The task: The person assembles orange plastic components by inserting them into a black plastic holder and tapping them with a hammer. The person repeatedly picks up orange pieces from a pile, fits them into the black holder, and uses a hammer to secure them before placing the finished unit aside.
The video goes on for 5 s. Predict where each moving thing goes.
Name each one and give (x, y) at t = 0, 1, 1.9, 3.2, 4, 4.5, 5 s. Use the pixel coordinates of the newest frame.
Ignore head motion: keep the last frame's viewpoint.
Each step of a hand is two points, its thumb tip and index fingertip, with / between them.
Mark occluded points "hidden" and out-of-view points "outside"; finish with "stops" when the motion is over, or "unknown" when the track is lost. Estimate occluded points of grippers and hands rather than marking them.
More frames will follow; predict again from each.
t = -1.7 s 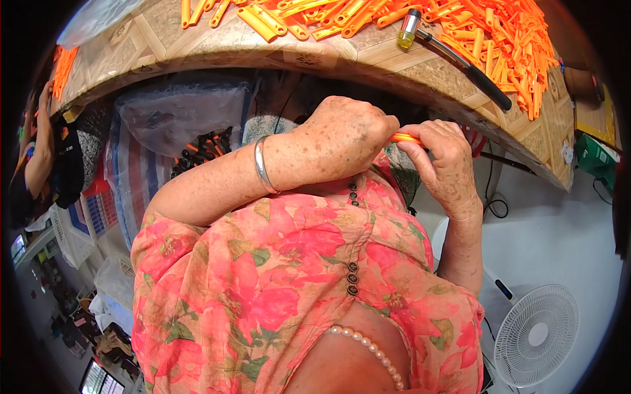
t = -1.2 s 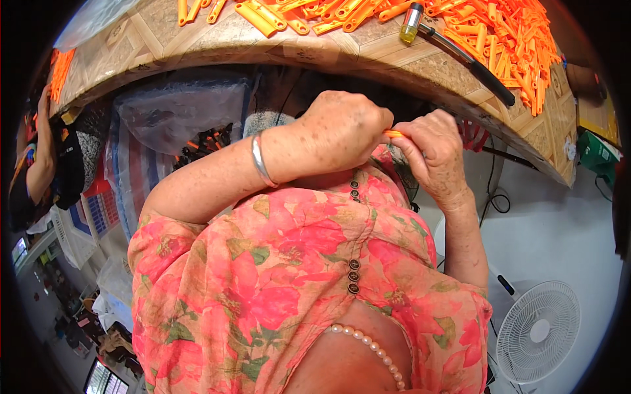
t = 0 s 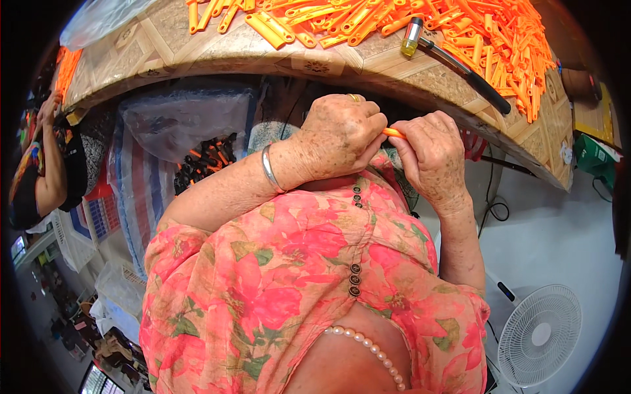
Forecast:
black pasta server head: hidden hidden hidden (358, 35) (360, 36) (339, 40) (341, 48)
orange plastic handle: hidden hidden hidden hidden (440, 85) (432, 80) (420, 74)
left hand: (379, 136)/(374, 129) (203, 113)/(201, 98) outside (370, 45)/(382, 53) (389, 64)/(395, 56) (385, 57)/(387, 54) (394, 73)/(397, 60)
right hand: (395, 138)/(402, 131) (396, 29)/outside (386, 17)/outside (484, 69)/(492, 75) (449, 83)/(447, 76) (443, 91)/(438, 78) (424, 86)/(417, 75)

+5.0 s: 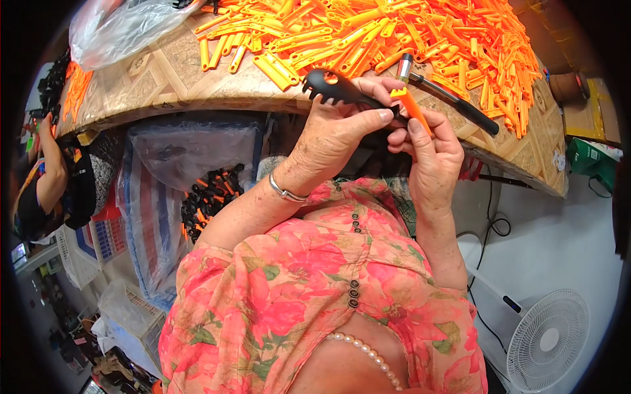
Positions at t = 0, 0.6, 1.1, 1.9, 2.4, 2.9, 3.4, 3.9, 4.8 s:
black pasta server head: (341, 91) (336, 88) (339, 89) (344, 89) (347, 97) (351, 125) (370, 158) (369, 163) (366, 172)
orange plastic handle: (412, 109) (405, 120) (408, 122) (417, 136) (415, 143) (408, 158) (405, 156) (402, 137) (402, 109)
left hand: (388, 112)/(391, 100) (376, 100)/(384, 94) (376, 104)/(386, 99) (390, 122)/(394, 106) (397, 142)/(400, 119) (395, 167)/(415, 146) (387, 167)/(377, 162) (383, 152)/(371, 157) (395, 129)/(398, 148)
right hand: (415, 120)/(409, 110) (416, 127)/(413, 114) (412, 133)/(417, 116) (405, 131)/(410, 121) (401, 136)/(406, 131) (411, 150)/(414, 154) (393, 160)/(402, 153) (389, 138)/(392, 144) (448, 93)/(457, 89)

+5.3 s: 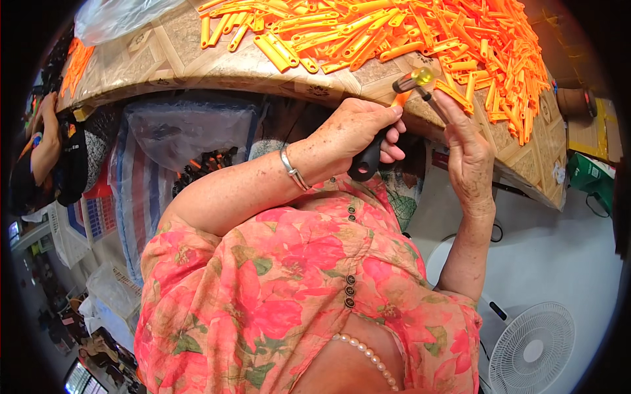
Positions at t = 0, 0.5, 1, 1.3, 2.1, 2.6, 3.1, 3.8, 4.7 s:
small mallet with black grip and yellow tip: (440, 113) (468, 115) (426, 86) (426, 85) (439, 122) (437, 120) (450, 135) (450, 123) (458, 90)
black pasta server head: (368, 159) (375, 158) (381, 158) (378, 160) (371, 147) (371, 147) (372, 147) (369, 140) (410, 50)
orange plastic handle: (401, 98) (405, 91) (408, 93) (405, 97) (402, 84) (402, 85) (402, 85) (391, 79) (423, 125)
left hand: (399, 107)/(402, 131) (401, 106)/(406, 128) (406, 110)/(415, 126) (400, 126)/(408, 130) (391, 110)/(397, 120) (393, 112)/(398, 120) (392, 112)/(399, 121) (383, 115)/(392, 116) (404, 83)/(439, 54)
right hand: (452, 122)/(441, 94) (469, 122)/(470, 97) (408, 96)/(417, 81) (406, 97)/(417, 81) (440, 136)/(434, 106) (440, 133)/(436, 102) (442, 142)/(442, 111) (451, 136)/(451, 111) (411, 135)/(410, 136)

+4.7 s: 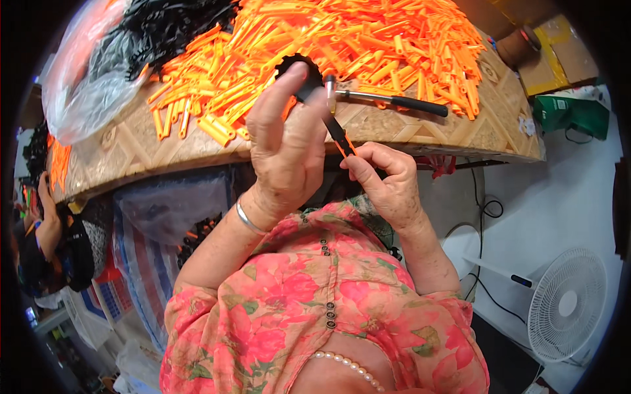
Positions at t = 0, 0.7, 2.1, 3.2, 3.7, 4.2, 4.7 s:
black pasta server head: (313, 91) (294, 100) (310, 105) (283, 106) (288, 107) (285, 116) (285, 117)
orange plastic handle: (348, 152) (356, 151) (351, 141) (350, 138) (351, 139) (349, 143) (355, 147)
left hand: (317, 123)/(324, 89) (322, 125)/(331, 117) (335, 133)/(343, 129) (320, 130)/(328, 117) (331, 138)/(332, 135) (332, 142)/(331, 127) (334, 148)/(331, 131)
right hand: (346, 163)/(347, 163) (375, 138)/(375, 138) (347, 145)/(344, 121) (353, 144)/(353, 127) (348, 146)/(353, 130) (349, 148)/(353, 132) (348, 151)/(354, 143)

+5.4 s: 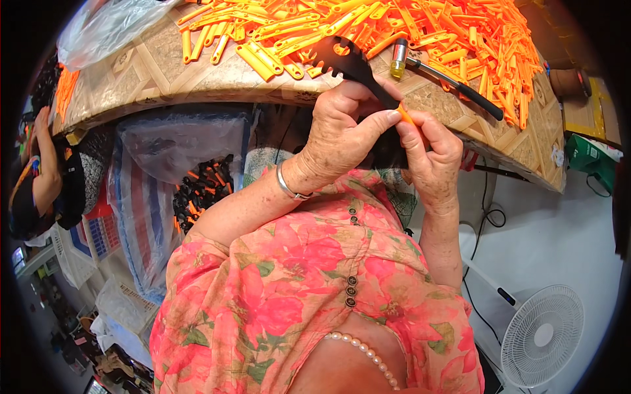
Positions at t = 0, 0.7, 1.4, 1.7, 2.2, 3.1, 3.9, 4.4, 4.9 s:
small mallet with black grip and yellow tip: (449, 80) (449, 80) (449, 80) (447, 82) (461, 75) (423, 115) (466, 73) (497, 85) (480, 60)
black pasta server head: (351, 63) (336, 62) (325, 159) (341, 158) (349, 156) (361, 151) (325, 161) hidden hidden
orange plastic handle: (408, 118) (398, 120) (394, 130) (390, 94) (386, 82) (382, 79) (358, 74) hidden hidden
left hand: (393, 115)/(394, 98) (393, 120)/(399, 113) (365, 128)/(390, 150) (370, 121)/(381, 123) (370, 115)/(376, 109) (375, 111)/(381, 114) (337, 111)/(365, 104) (144, 197)/(152, 192) (270, 15)/outside
right hand: (398, 124)/(399, 117) (395, 127)/(395, 122) (405, 128)/(401, 113) (442, 85)/(445, 60) (454, 73)/(465, 68) (433, 137)/(420, 103) (472, 89)/(472, 64) (487, 92)/(498, 72) (482, 78)/(479, 46)

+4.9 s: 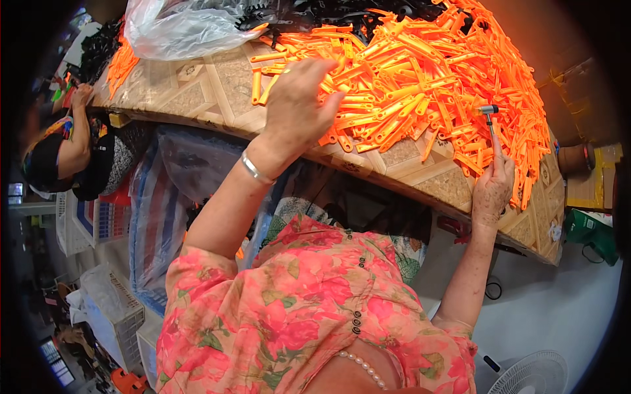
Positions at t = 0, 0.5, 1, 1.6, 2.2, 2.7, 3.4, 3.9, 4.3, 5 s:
small mallet with black grip and yellow tip: (495, 148) (495, 163) stops
black pasta server head: hidden hidden hidden hidden (368, 79) (380, 111) (387, 128) (381, 126) (389, 140) (378, 145)
orange plastic handle: hidden hidden hidden hidden hidden hidden (452, 177) (424, 176) (426, 193) (432, 195)
left hand: (336, 86)/(336, 62) (367, 56)/(371, 35) outside (374, 0)/outside (379, 104)/(388, 107) (394, 144)/(400, 143) (408, 153)/(415, 151) (404, 154)/(408, 150) (414, 178)/(421, 164) (406, 170)/(414, 164)
right hand: (494, 164)/(496, 135) (457, 146)/(459, 121) (424, 143)/(426, 122) (425, 144)/(427, 125) (443, 97)/(442, 78) (450, 104)/(453, 93) (464, 176)/(466, 171) (426, 181)/(431, 166) (425, 192)/(419, 192) (431, 200)/(432, 184)

